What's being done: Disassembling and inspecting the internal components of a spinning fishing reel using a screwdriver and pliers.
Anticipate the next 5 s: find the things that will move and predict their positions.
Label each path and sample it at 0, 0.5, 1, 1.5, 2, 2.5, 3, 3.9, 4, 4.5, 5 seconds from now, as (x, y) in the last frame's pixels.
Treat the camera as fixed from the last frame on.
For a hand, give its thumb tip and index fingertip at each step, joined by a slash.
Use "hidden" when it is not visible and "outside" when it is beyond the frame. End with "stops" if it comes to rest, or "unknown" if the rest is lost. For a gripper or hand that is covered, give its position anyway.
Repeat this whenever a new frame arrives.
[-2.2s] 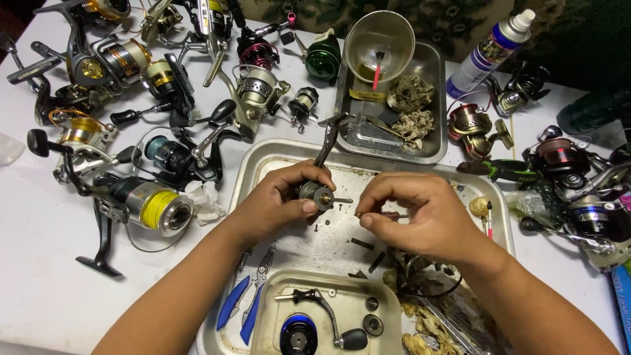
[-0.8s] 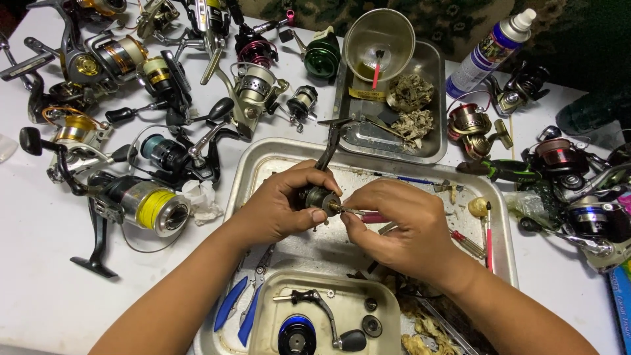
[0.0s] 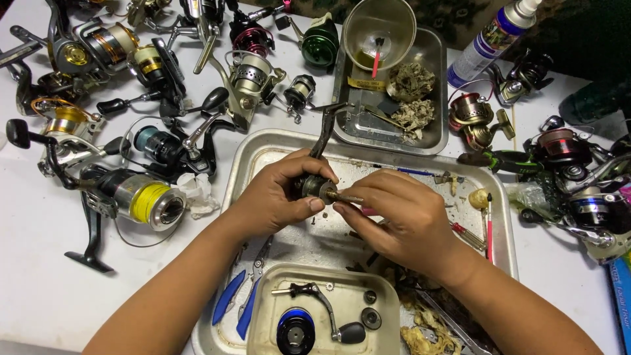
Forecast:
dark spinning reel body with exposed shaft: (314, 184) (314, 186) (313, 180) (304, 170) stops
long screwdriver with red and clear handle: (457, 229) (457, 229) (457, 229) (457, 229) (462, 225) (611, 125) (500, 166) (528, 132) (510, 131) (485, 150) (546, 155)
left hand: (326, 203)/(330, 178) (328, 204)/(332, 181) (323, 197)/(330, 175) (312, 184)/(317, 163) (313, 183)/(315, 162) (316, 181)/(320, 164) (318, 183)/(324, 166) (316, 179)/(321, 164) stops
right hand: (337, 201)/(340, 198) (337, 202)/(340, 197) (386, 182)/(384, 186) (451, 186)/(437, 165) (473, 235)/(482, 237) outside (555, 173)/(586, 134) (546, 147)/(576, 134) (522, 145)/(545, 125) (491, 159)/(496, 147) (596, 164)/(610, 138)

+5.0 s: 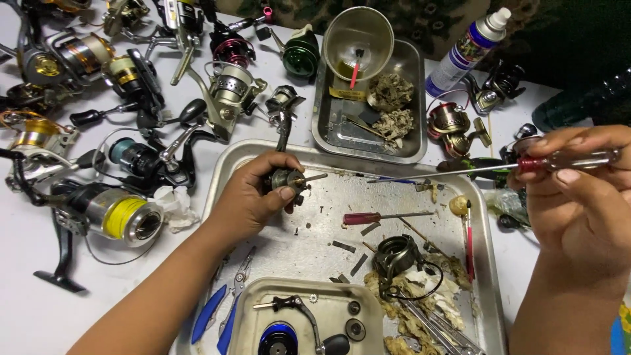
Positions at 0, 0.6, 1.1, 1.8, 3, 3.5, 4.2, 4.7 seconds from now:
dark spinning reel body with exposed shaft: (285, 178) (287, 183) (288, 184) (292, 195) (293, 190) (292, 190) (291, 190) (280, 172)
long screwdriver with red and clear handle: (513, 167) (440, 191) (441, 193) (446, 190) (432, 204) (434, 205) (439, 204) (440, 197)
left hand: (295, 191)/(299, 172) (296, 194)/(302, 177) (299, 197)/(304, 177) (303, 211)/(310, 189) (307, 208)/(312, 184) (307, 207)/(311, 183) (305, 207)/(309, 182) (294, 184)/(294, 165)
right hand: (562, 173)/(573, 148) (487, 200)/(494, 179) (490, 204)/(493, 181) (492, 190)/(493, 166) (447, 211)/(451, 194) (444, 218)/(451, 200) (451, 221)/(465, 185) (449, 205)/(446, 179)

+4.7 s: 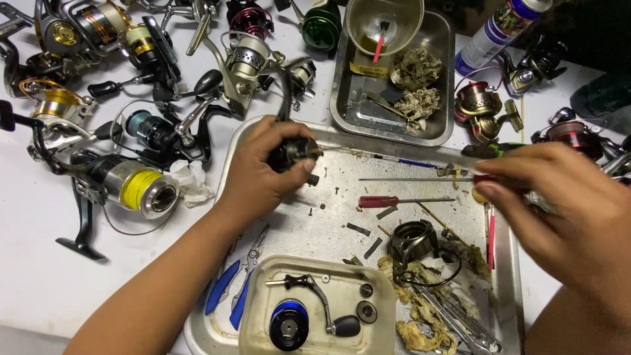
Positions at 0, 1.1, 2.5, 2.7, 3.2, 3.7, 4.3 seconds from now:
dark spinning reel body with exposed shaft: (295, 150) (286, 140) (306, 165) stops
long screwdriver with red and clear handle: (468, 179) (432, 171) (465, 168) (462, 174) (469, 175) stops
left hand: (310, 163)/(310, 142) (296, 147)/(301, 131) (310, 176)/(324, 157) (310, 177)/(324, 159) (314, 183)/(326, 162) (309, 181)/(325, 162) (309, 177)/(322, 160)
right hand: (476, 189)/(475, 161) (451, 179)/(453, 164) (489, 175)/(490, 167) (485, 177)/(492, 170) (491, 178)/(497, 173) (500, 179)/(499, 174) (492, 183)/(495, 173)

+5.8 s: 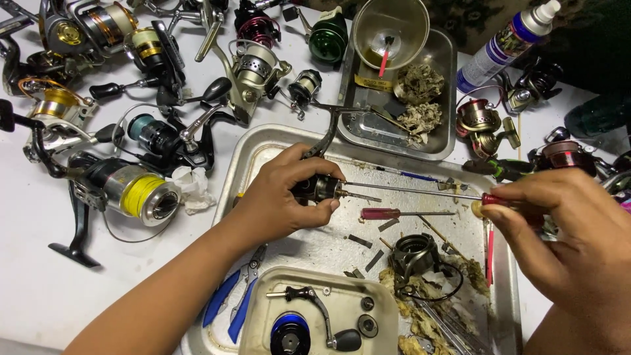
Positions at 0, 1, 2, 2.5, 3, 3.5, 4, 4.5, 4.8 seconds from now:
dark spinning reel body with exposed shaft: (318, 186) (320, 187) (306, 166) (288, 147) (288, 144) (295, 147) (297, 149) (301, 154) (301, 153)
long screwdriver with red and clear handle: (471, 197) (468, 202) (468, 187) (391, 222) (394, 220) (473, 191) (437, 181) stops
left hand: (332, 206)/(340, 180) (333, 208)/(339, 181) (322, 181)/(322, 155) (303, 153)/(300, 135) (302, 152)/(300, 134) (306, 157)/(308, 135) (306, 163)/(311, 135) (306, 168)/(315, 140) (306, 167)/(315, 141)
right hand: (485, 209)/(499, 189) (490, 203)/(488, 201) (486, 197)/(483, 178) (405, 235)/(397, 218) (408, 234)/(403, 214) (506, 188)/(494, 182) (465, 182)/(452, 175) (462, 183)/(448, 176) (460, 185)/(447, 178)

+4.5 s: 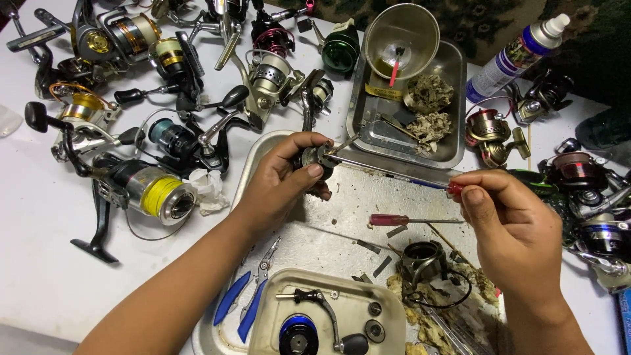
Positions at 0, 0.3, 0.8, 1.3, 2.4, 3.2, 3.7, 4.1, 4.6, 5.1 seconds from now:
dark spinning reel body with exposed shaft: (315, 158) (316, 157) (316, 160) (316, 161) (321, 177) (326, 184) (328, 184) (326, 181) stops
long screwdriver with red and clear handle: (443, 185) (442, 187) (442, 187) (444, 186) (491, 206) (471, 210) (463, 230) (471, 240) (484, 233) (486, 235)
left hand: (320, 171)/(329, 145) (320, 171)/(328, 146) (320, 173)/(330, 147) (319, 174)/(329, 148) (340, 197)/(341, 169) (345, 202)/(346, 174) (346, 202)/(346, 176) (345, 202)/(345, 173) (345, 195)/(342, 166) (347, 198)/(346, 172)
right hand: (471, 189)/(458, 182) (469, 191)/(457, 184) (471, 191)/(458, 184) (471, 189)/(460, 183) (528, 219)/(579, 209) (498, 217)/(545, 216) (479, 246)/(524, 237) (491, 262)/(538, 264) (512, 247)/(566, 249) (512, 248)/(574, 254)

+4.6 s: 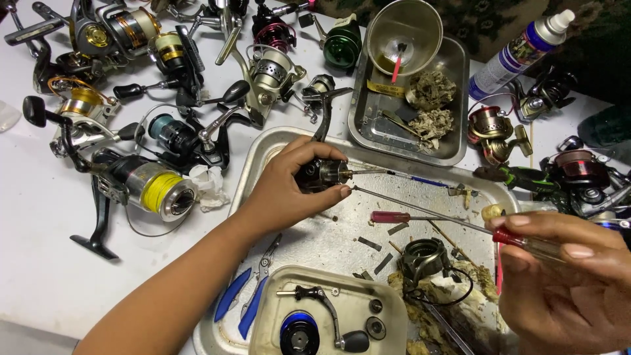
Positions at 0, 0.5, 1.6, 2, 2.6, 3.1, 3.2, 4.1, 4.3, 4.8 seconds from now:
dark spinning reel body with exposed shaft: (325, 172) (328, 175) (331, 176) (328, 176) (330, 179) (338, 189) (338, 188) (329, 174) (332, 174) (333, 177)
long screwdriver with red and clear handle: (488, 232) (490, 233) (483, 235) (500, 229) (494, 227) (498, 223) (498, 222) (469, 208) (474, 204) (475, 206)
left hand: (346, 192)/(344, 163) (349, 196)/(348, 169) (346, 190)/(349, 168) (341, 190)/(347, 169) (342, 193)/(348, 172) (353, 208)/(361, 184) (351, 207)/(363, 177) (347, 192)/(351, 164) (349, 194)/(353, 164) (350, 197)/(354, 165)
right hand: (516, 245)/(572, 248) (517, 246)/(580, 254) (504, 246)/(574, 258) (540, 247)/(591, 250) (528, 242)/(579, 242) (530, 240)/(579, 224) (523, 232)/(570, 223) (486, 214)/(491, 209) (484, 219)/(500, 204) (488, 212)/(495, 204)

